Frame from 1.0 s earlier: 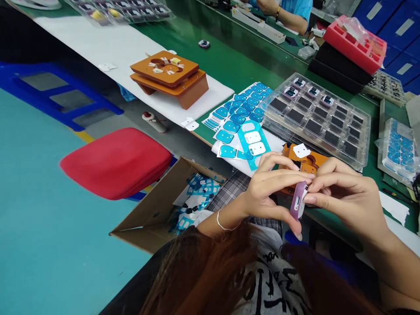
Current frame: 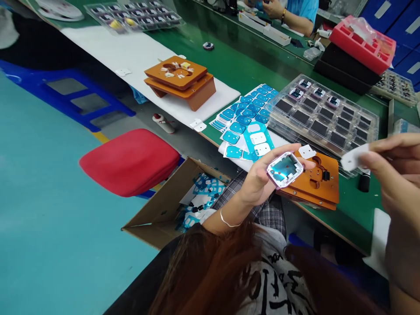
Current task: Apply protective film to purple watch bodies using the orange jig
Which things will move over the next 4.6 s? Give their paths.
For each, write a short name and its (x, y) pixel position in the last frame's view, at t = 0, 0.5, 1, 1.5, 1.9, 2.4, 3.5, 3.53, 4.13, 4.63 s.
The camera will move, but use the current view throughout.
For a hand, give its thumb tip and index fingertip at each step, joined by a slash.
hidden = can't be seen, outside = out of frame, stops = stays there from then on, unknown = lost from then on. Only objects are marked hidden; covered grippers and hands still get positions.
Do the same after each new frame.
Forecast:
purple watch body: (285, 170) (276, 164) (253, 107) (264, 75) (256, 67) stops
white film backing piece: (354, 158) (307, 152) (306, 152) (308, 149) (305, 151) stops
white-backed black film piece: (258, 138) (258, 138) (258, 138) (258, 138) (258, 138) (258, 138) (292, 162) (291, 162) (294, 171) (311, 160)
teal carrier sheet with cutouts: (259, 141) (259, 141) (259, 141) (259, 141) (259, 141) (261, 150) (280, 149) (280, 150) (287, 166) (291, 172)
left hand: (264, 182)/(303, 150) (253, 155)/(285, 156) (264, 122)/(247, 118) (268, 74)/(260, 63) (257, 110)/(253, 99) (258, 148)/(239, 131) (284, 172)/(276, 172) (285, 172)/(277, 173) (287, 173)/(280, 174) (293, 180)/(285, 180)
right hand: (349, 153)/(365, 145) (315, 154)/(311, 153) (313, 157)/(307, 159) (321, 159)/(305, 156) (311, 159)/(302, 157) (312, 155)/(303, 156) (297, 189)/(297, 169) (296, 189)/(297, 169) (293, 190)/(298, 168) (318, 160)/(318, 155)

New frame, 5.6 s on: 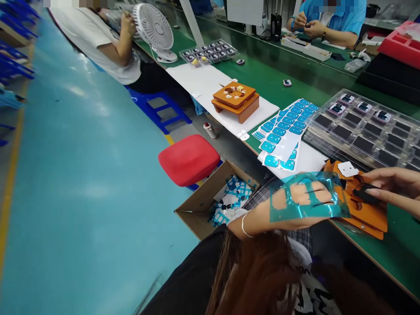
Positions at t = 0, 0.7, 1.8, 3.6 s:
white-backed black film piece: (366, 190) (361, 192) (358, 193) (358, 193)
teal carrier sheet with cutouts: (308, 198) (299, 194) (307, 209) (321, 211)
left hand: (333, 215)/(339, 220) (328, 205)/(333, 206) (335, 226)/(325, 228) (338, 239)/(339, 237)

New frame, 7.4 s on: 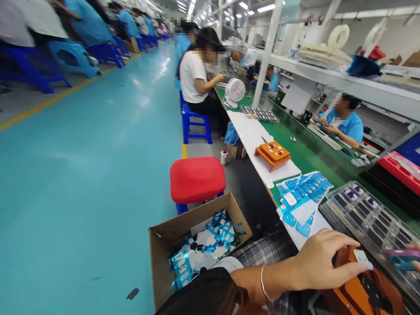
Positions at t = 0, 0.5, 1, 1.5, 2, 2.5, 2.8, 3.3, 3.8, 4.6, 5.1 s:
purple watch body: hidden (375, 272) (376, 278) (395, 285) (375, 286) (373, 286) (371, 287) (391, 282) (387, 311) (366, 293) (375, 314)
white-backed black film piece: (374, 290) (374, 290) (374, 290) (374, 290) hidden hidden hidden hidden (389, 313) (373, 295) outside
left hand: (368, 278)/(360, 248) (371, 278)/(379, 275) (367, 280)/(377, 279) (373, 293)/(367, 261) (361, 275)/(365, 257) (358, 269)/(363, 255) (357, 269)/(362, 258) (368, 283)/(370, 260) outside/(393, 284) outside/(381, 277) outside/(397, 296)

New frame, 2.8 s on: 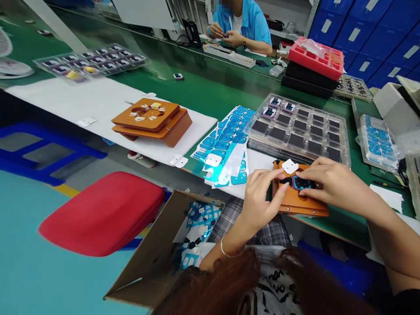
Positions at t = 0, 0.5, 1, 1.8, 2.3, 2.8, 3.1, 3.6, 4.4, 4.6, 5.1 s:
purple watch body: (303, 182) (316, 178) (300, 224) (282, 217) (292, 226) (266, 210) (246, 197) (246, 183) (243, 93) (243, 84) (240, 93)
white-backed black film piece: hidden hidden (300, 218) (288, 211) (298, 223) (293, 178) (291, 164) (288, 168) (291, 167) stops
left hand: (284, 184)/(285, 172) (290, 195)/(285, 176) (311, 262)/(293, 199) (301, 257)/(289, 193) (312, 260)/(300, 204) (266, 232)/(273, 179) (233, 183)/(269, 165) (240, 164)/(265, 157) (233, 98)/(230, 99) (240, 81)/(238, 84) (235, 99)/(230, 99)
right hand: (301, 188)/(298, 184) (307, 189)/(300, 170) (308, 215)/(283, 202) (295, 209)/(284, 210) (291, 221)/(301, 216) unknown

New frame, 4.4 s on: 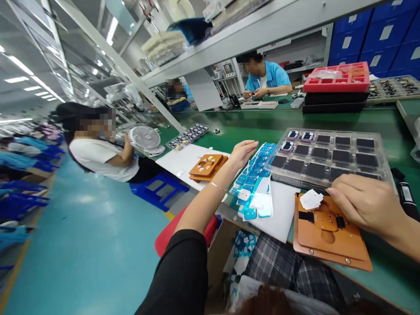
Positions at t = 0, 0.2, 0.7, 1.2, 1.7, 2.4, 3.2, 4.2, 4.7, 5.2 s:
purple watch body: (261, 137) (261, 129) (259, 137) stops
teal carrier sheet with cutouts: (245, 199) (245, 199) (245, 199) (250, 192) (251, 193) (282, 223) (291, 233) (257, 248) hidden hidden
white-backed black film piece: (244, 194) (244, 194) (244, 194) (245, 190) (247, 188) (293, 221) (303, 223) (330, 201) (325, 221) (327, 220)
left hand: (257, 140)/(255, 141) (262, 124)/(262, 126) (260, 139)/(257, 139) (253, 203)/(247, 180) (252, 196)/(236, 174) (287, 225)/(273, 204) (294, 236)/(299, 234) (245, 224)/(252, 227) (229, 254)/(225, 260) (254, 251)/(249, 257)
right hand: (331, 189)/(337, 199) (324, 197)/(335, 205) (322, 201)/(333, 207) (314, 222)/(331, 226) unknown

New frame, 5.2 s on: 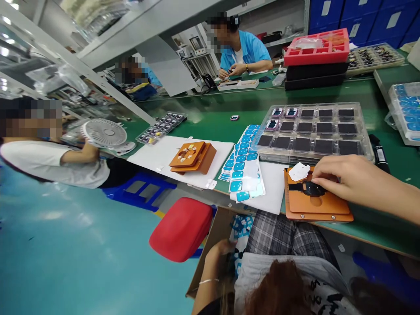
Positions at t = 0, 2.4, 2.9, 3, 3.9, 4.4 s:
purple watch body: (272, 124) hidden (317, 171) (319, 172) (310, 183) (309, 182)
white-backed black film piece: (314, 188) (322, 185) (322, 185) (322, 185) hidden hidden
left hand: (250, 228)/(246, 234) (331, 217)/(320, 190) (327, 217)/(317, 190) (327, 217)/(317, 190) (318, 212)/(300, 191) (316, 209)/(299, 192)

